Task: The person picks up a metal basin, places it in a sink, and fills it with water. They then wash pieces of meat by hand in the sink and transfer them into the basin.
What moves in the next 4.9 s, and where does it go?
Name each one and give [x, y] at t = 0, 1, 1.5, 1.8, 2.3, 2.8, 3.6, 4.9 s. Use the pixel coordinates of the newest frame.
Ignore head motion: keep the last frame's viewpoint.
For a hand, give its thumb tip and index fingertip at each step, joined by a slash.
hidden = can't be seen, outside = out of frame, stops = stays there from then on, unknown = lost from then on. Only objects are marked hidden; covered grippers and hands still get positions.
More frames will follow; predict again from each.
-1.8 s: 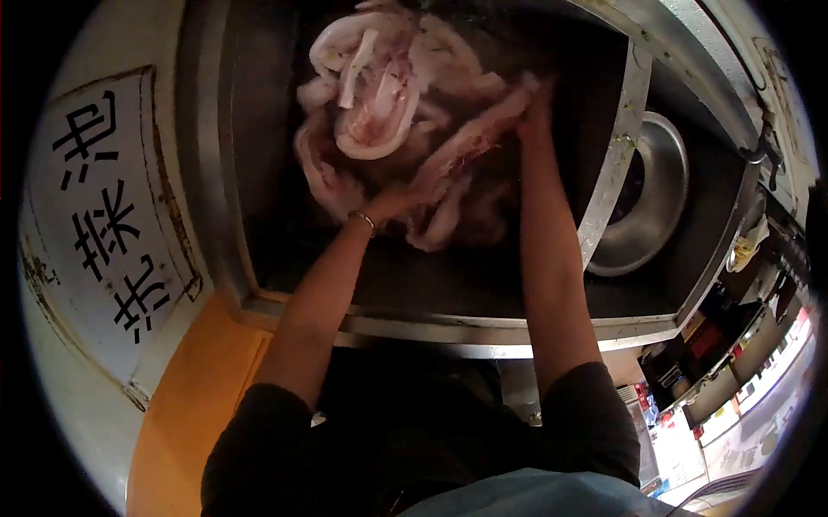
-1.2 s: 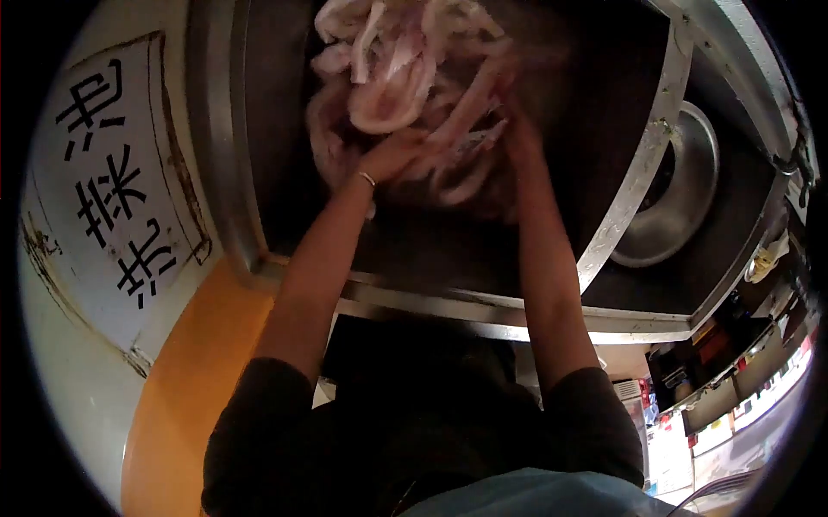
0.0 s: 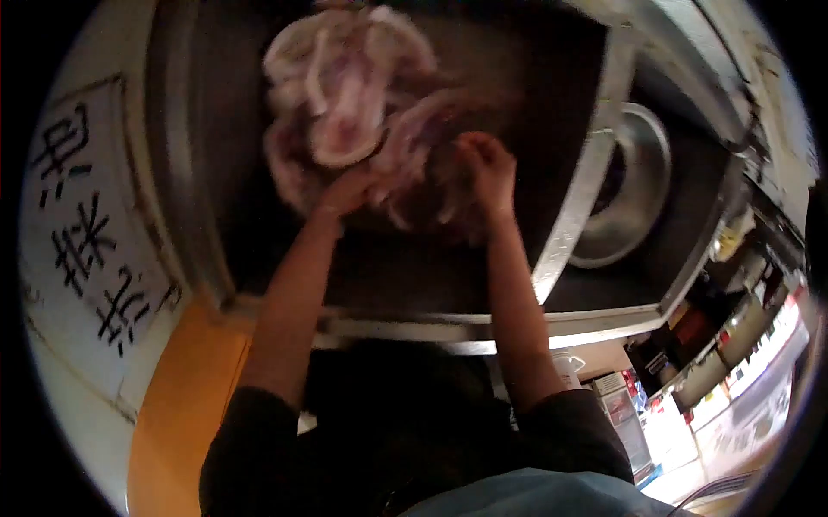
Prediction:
long pork belly strip: [414, 129] [434, 114] [438, 138] [427, 122] [417, 155] [436, 149] [440, 123] [430, 98]
left hand: [397, 172]/[406, 165] [417, 184]/[422, 180] [388, 193]/[376, 178] [433, 155]/[430, 124] [418, 135]/[423, 143] [433, 175]/[432, 172] [426, 180]/[428, 172] [435, 132]/[437, 125]
right hand: [464, 144]/[464, 140] [403, 147]/[414, 132] [492, 85]/[481, 88] [426, 125]/[431, 115] [469, 91]/[472, 87] [464, 104]/[469, 102] [464, 70]/[464, 77] [422, 162]/[424, 153]

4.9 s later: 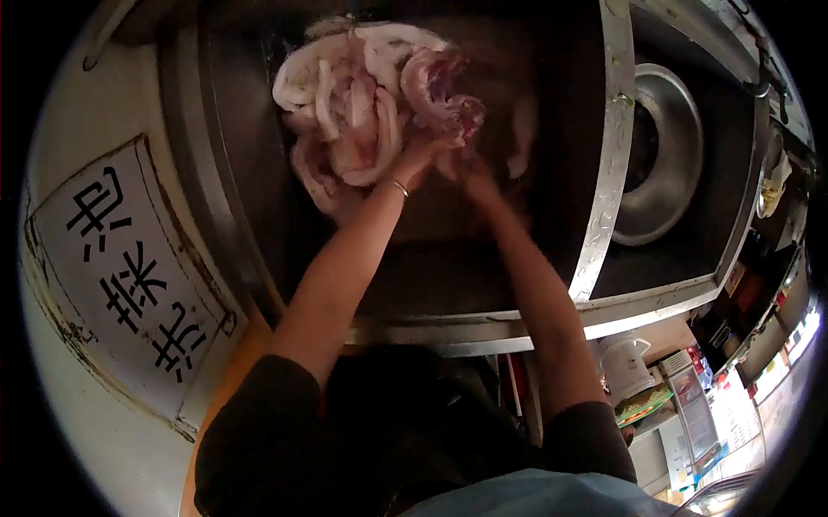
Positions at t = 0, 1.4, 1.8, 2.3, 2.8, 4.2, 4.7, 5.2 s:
long pork belly strip: [442, 101] [454, 127] [455, 124] [464, 149] [461, 156] [465, 183] [670, 200] [639, 161]
left hand: [453, 134]/[456, 126] [446, 189]/[447, 182] [450, 149]/[449, 136] [448, 216]/[447, 211] [466, 174]/[462, 158] [435, 165]/[443, 138] [458, 127]/[456, 126] [501, 140]/[487, 120]
right hand: [449, 165]/[450, 156] [465, 124]/[467, 108] [449, 152]/[456, 143] [488, 78]/[483, 82] [476, 100]/[478, 99] [470, 175]/[476, 155] [727, 270]/[726, 238] [697, 211]/[701, 201]

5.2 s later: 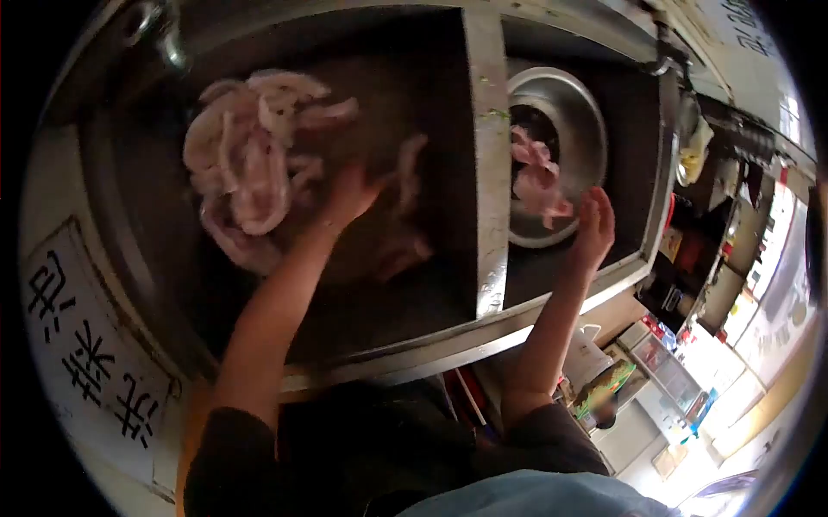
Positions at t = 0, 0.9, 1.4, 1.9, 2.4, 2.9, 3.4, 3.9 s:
short pork strip: [409, 171] [348, 228] [343, 196] [347, 178] [350, 188] [336, 195] [330, 213] [505, 185]
left hand: [386, 176]/[373, 157] [359, 221]/[364, 212] [338, 191]/[340, 190] [349, 186]/[343, 180] [356, 198]/[358, 184] [339, 207]/[343, 193] [333, 211]/[340, 210] [368, 210]/[362, 207]
right hand: [596, 203]/[600, 192] [335, 163]/[338, 156] [334, 176]/[338, 168] [353, 168]/[356, 165] [362, 147]/[357, 148] [356, 189]/[353, 184] [344, 219]/[349, 208] [512, 195]/[511, 182]

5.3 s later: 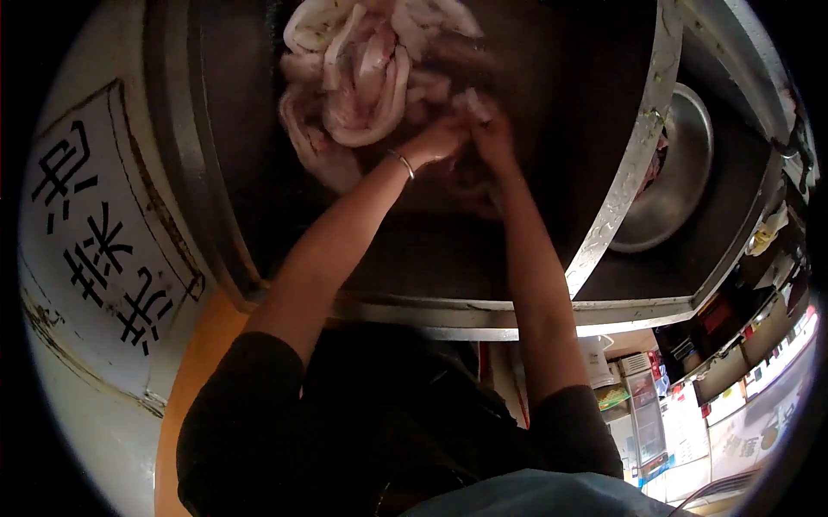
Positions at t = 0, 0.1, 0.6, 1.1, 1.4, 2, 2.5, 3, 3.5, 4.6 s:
thin ragged piece of meat: [468, 111] [476, 117] [466, 118] [463, 118] [469, 113] [475, 99] [493, 87] [467, 111] [483, 116] [488, 125]
left hand: [474, 126]/[472, 131] [474, 131]/[470, 149] [476, 126]/[478, 120] [477, 132]/[467, 139] [477, 118]/[473, 131] [472, 116]/[479, 119] [476, 138]/[481, 134] [442, 137]/[449, 123] [464, 137]/[467, 125] [477, 142]/[479, 136]
right hand: [471, 110]/[481, 93] [481, 104]/[490, 89] [480, 109]/[482, 104] [475, 114]/[473, 116] [498, 100]/[497, 97] [476, 105]/[477, 99] [501, 91]/[489, 93] [475, 118]/[475, 104] [480, 116]/[480, 107] [504, 114]/[504, 109]

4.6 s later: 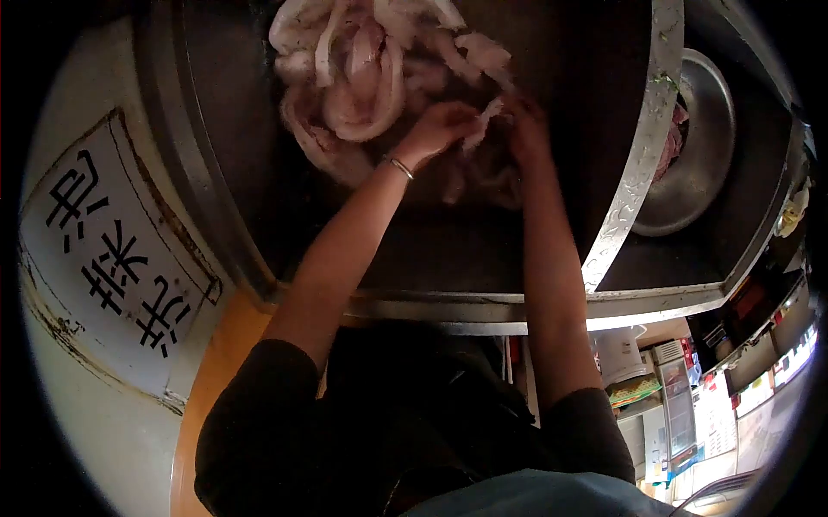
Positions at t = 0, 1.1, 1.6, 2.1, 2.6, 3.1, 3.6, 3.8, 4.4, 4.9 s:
thin ragged piece of meat: [492, 109] [483, 103] [479, 103] [478, 104] [472, 100] [474, 94] [459, 90] stops
left hand: [480, 127]/[483, 121] [473, 114]/[472, 106] [467, 108]/[467, 101] [471, 119]/[472, 110] [468, 122]/[463, 119] [473, 116]/[466, 108] [467, 103]/[466, 102] [461, 98]/[462, 103] [465, 100]/[459, 99] [458, 107]/[458, 103]
right hand: [508, 95]/[509, 90] [482, 113]/[485, 109] [482, 108]/[485, 103] [482, 115]/[483, 107] [487, 118]/[481, 112] [498, 109]/[497, 98] [475, 111]/[474, 106] [480, 109]/[480, 107] [486, 101]/[482, 101] [474, 110]/[472, 107]

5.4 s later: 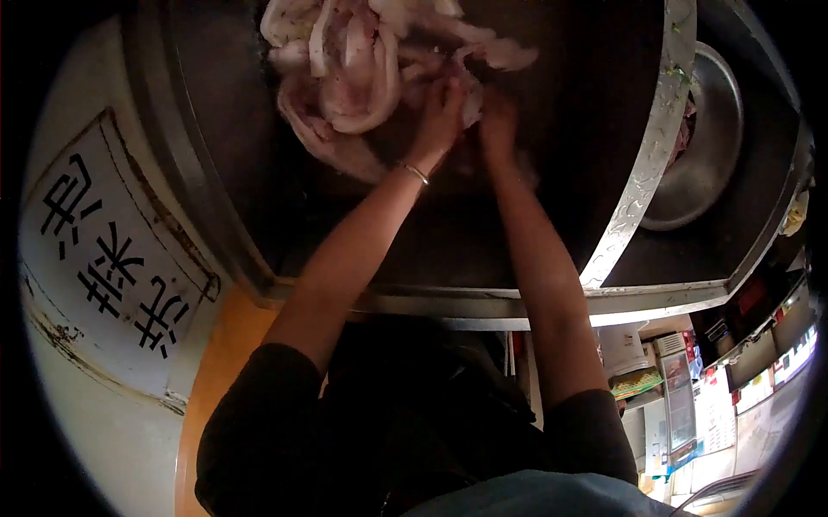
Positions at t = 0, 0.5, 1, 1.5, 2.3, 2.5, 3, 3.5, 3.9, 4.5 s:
thin ragged piece of meat: [468, 84] [474, 80] [488, 83] [478, 108] [458, 102] [479, 95] [470, 99] [488, 106] [496, 87] [479, 85]
left hand: [450, 83]/[453, 82] [466, 96]/[457, 93] [468, 122]/[469, 103] [446, 150]/[447, 145] [449, 100]/[446, 93] [450, 100]/[449, 95] [443, 111]/[443, 101] [454, 128]/[450, 122] [480, 117]/[487, 112] [438, 109]/[443, 119]
right hand: [478, 92]/[478, 90] [483, 91]/[486, 86] [473, 84]/[466, 84] [538, 30]/[533, 32] [468, 101]/[464, 96] [517, 75]/[506, 72] [495, 72]/[492, 75] [534, 59]/[528, 57] [476, 93]/[471, 89] [535, 28]/[535, 25]

